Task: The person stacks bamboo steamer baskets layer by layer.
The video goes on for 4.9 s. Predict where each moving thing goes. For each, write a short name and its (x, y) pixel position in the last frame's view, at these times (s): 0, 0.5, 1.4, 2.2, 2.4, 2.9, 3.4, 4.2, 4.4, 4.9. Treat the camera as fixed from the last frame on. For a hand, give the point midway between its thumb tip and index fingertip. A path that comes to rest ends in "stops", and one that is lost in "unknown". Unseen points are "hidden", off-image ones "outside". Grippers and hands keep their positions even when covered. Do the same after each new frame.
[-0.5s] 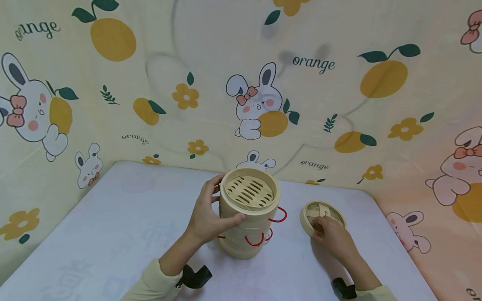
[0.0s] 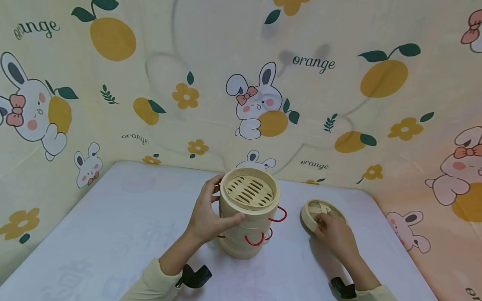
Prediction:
round bamboo steamer lid: (323, 216) (321, 209) (318, 191) (312, 173) (306, 168) (291, 163) (270, 167) (254, 178) stops
right hand: (321, 225) (322, 219) (320, 207) (316, 192) (313, 188) (300, 187) (281, 193) (267, 203) (266, 203) (264, 206)

